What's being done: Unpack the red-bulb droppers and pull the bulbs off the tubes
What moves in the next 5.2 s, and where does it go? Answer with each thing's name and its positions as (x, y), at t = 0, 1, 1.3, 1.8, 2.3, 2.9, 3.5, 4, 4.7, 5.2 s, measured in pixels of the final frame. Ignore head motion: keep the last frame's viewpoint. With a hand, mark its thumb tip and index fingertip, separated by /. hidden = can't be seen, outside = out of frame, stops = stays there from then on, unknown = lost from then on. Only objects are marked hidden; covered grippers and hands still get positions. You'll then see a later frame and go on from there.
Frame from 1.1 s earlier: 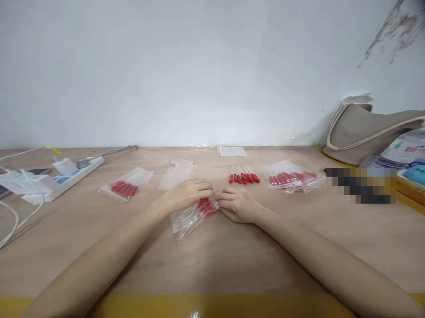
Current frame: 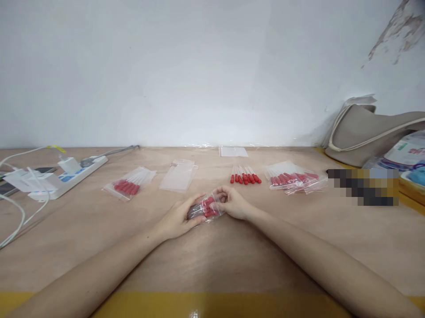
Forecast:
pair of red-bulb droppers: (205, 204) (239, 169) (231, 168) (226, 175) stops
pair of red-bulb droppers: hidden hidden hidden hidden hidden (208, 208) (225, 194) (237, 162) (234, 176) hidden
left hand: (204, 218)/(206, 194) (198, 214)/(200, 198) (198, 214)/(200, 198) (198, 214)/(201, 198) (201, 214)/(204, 197) (203, 225)/(210, 198) (198, 226)/(204, 198) unknown
right hand: (210, 207)/(212, 198) (248, 164)/(248, 164) (230, 170)/(227, 169) (224, 183)/(225, 183) (218, 197)/(216, 199) (212, 218)/(213, 210) (235, 190)/(233, 186) (244, 166)/(236, 162) (234, 179)/(233, 176) (229, 188)/(228, 189)

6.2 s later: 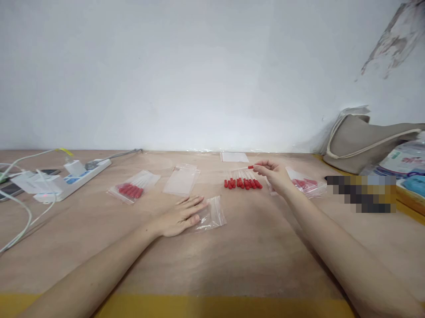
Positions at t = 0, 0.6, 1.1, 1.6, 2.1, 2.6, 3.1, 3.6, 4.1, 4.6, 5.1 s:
clear zip bag: (208, 215) (208, 217) (203, 214) (195, 205) (166, 181) stops
clear zip bag: (135, 186) (135, 186) (135, 186) (135, 186) (135, 186) (156, 193) (179, 201) (204, 209) (202, 216) stops
single red-bulb dropper: (245, 169) (239, 181) hidden hidden hidden hidden hidden hidden hidden hidden hidden
left hand: (200, 220)/(208, 202) (201, 225)/(210, 208) (196, 201)/(201, 193) (186, 193)/(182, 194) unknown
right hand: (253, 167)/(254, 167) (232, 184)/(232, 184) (225, 222)/(215, 213) (228, 216)/(221, 204) (228, 215)/(222, 203) (228, 214)/(222, 204) (224, 209)/(222, 202) (220, 208)/(216, 204) (216, 209)/(216, 206) (218, 205)/(219, 202) (219, 205)/(221, 205)

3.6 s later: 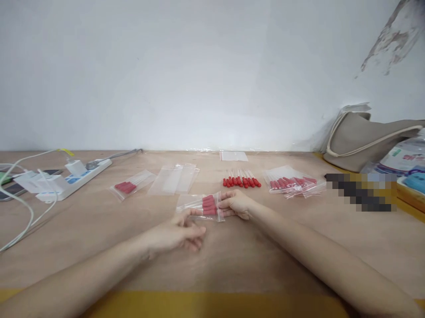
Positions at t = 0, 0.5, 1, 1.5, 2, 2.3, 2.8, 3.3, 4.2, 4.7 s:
pair of red-bulb droppers: hidden hidden hidden hidden hidden hidden hidden hidden (206, 206) (218, 202)
left hand: (205, 225)/(206, 215) (217, 200)/(225, 201) (213, 199)/(220, 202) (216, 203)/(217, 205) (209, 195)/(214, 195) (206, 221)/(209, 196) (204, 221)/(207, 197) (203, 220)/(204, 193) (203, 220)/(205, 197) (202, 219)/(204, 199)
right hand: (218, 207)/(214, 202) (214, 208)/(214, 204) (217, 203)/(218, 201) (217, 204)/(219, 203) (219, 204)/(215, 201) (215, 199)/(213, 201) (218, 198)/(218, 200) (210, 205)/(210, 204) (210, 207)/(211, 203) (223, 201)/(227, 195)

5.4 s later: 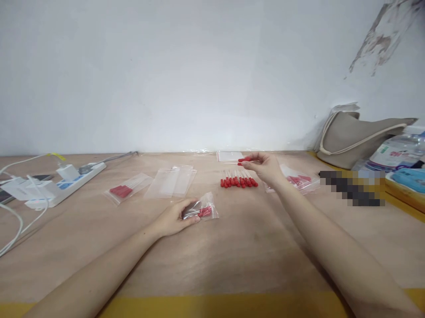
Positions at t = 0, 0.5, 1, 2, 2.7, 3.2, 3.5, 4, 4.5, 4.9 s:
clear zip bag: (201, 209) (200, 209) (200, 209) (200, 213) (202, 215) (196, 216) (196, 216) (188, 210) (164, 184) (162, 185)
pair of red-bulb droppers: (236, 162) (216, 176) (210, 178) stops
pair of red-bulb droppers: (200, 213) (200, 213) (200, 213) (203, 215) (219, 203) (234, 159) (230, 166) (224, 176) (246, 175) (246, 179)
left hand: (198, 219)/(199, 201) (199, 218)/(200, 201) (199, 219)/(201, 201) (198, 228)/(203, 200) (197, 232)/(201, 199) (192, 201)/(190, 197) (192, 205)/(187, 200) (182, 195)/(177, 196) (162, 178)/(161, 176) (182, 187)/(182, 178)
right hand: (240, 165)/(242, 163) (217, 184)/(214, 184) (216, 183)/(216, 181) (210, 219)/(212, 214) (225, 199)/(227, 197) (235, 161)/(233, 161) unknown

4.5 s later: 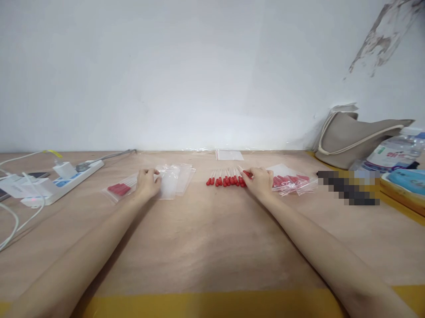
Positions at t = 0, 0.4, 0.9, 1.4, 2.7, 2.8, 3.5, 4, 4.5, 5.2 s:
clear zip bag: (124, 186) (124, 186) (129, 189) hidden (201, 224) (201, 225) (200, 225) (199, 224) (200, 221) (206, 215)
left hand: (161, 177)/(160, 174) (181, 186)/(181, 176) (140, 176)/(134, 174) unknown
right hand: (244, 174)/(246, 176) (242, 177)/(244, 178) (239, 181)/(239, 182) (231, 187)/(230, 188) (214, 212)/(217, 212) (213, 212)/(218, 212) (214, 210)/(217, 209) (216, 210)/(216, 211) (213, 205)/(216, 203) (213, 214)/(211, 212)

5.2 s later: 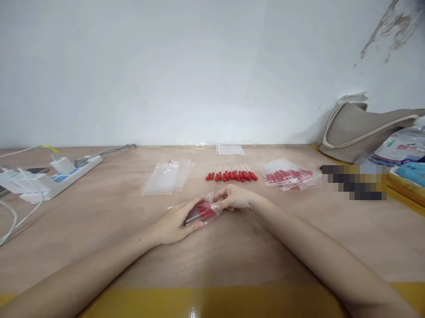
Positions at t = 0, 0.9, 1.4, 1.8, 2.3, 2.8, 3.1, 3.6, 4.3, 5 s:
pair of red-bulb droppers: hidden hidden (201, 205) (208, 195) (224, 160) (212, 174) (215, 174) hidden hidden hidden
pair of red-bulb droppers: hidden hidden hidden hidden hidden hidden hidden (195, 210) (224, 174) (225, 168)
left hand: (201, 224)/(206, 197) (200, 221)/(202, 194) (201, 221)/(203, 195) (197, 218)/(199, 193) stops
right hand: (211, 209)/(210, 207) (204, 215)/(204, 205) (205, 214)/(203, 200) (214, 193)/(214, 187) (231, 159)/(225, 155) (211, 179)/(208, 176) (215, 180)/(212, 176) (206, 210)/(200, 210) (235, 169)/(236, 166) (223, 168)/(223, 168)

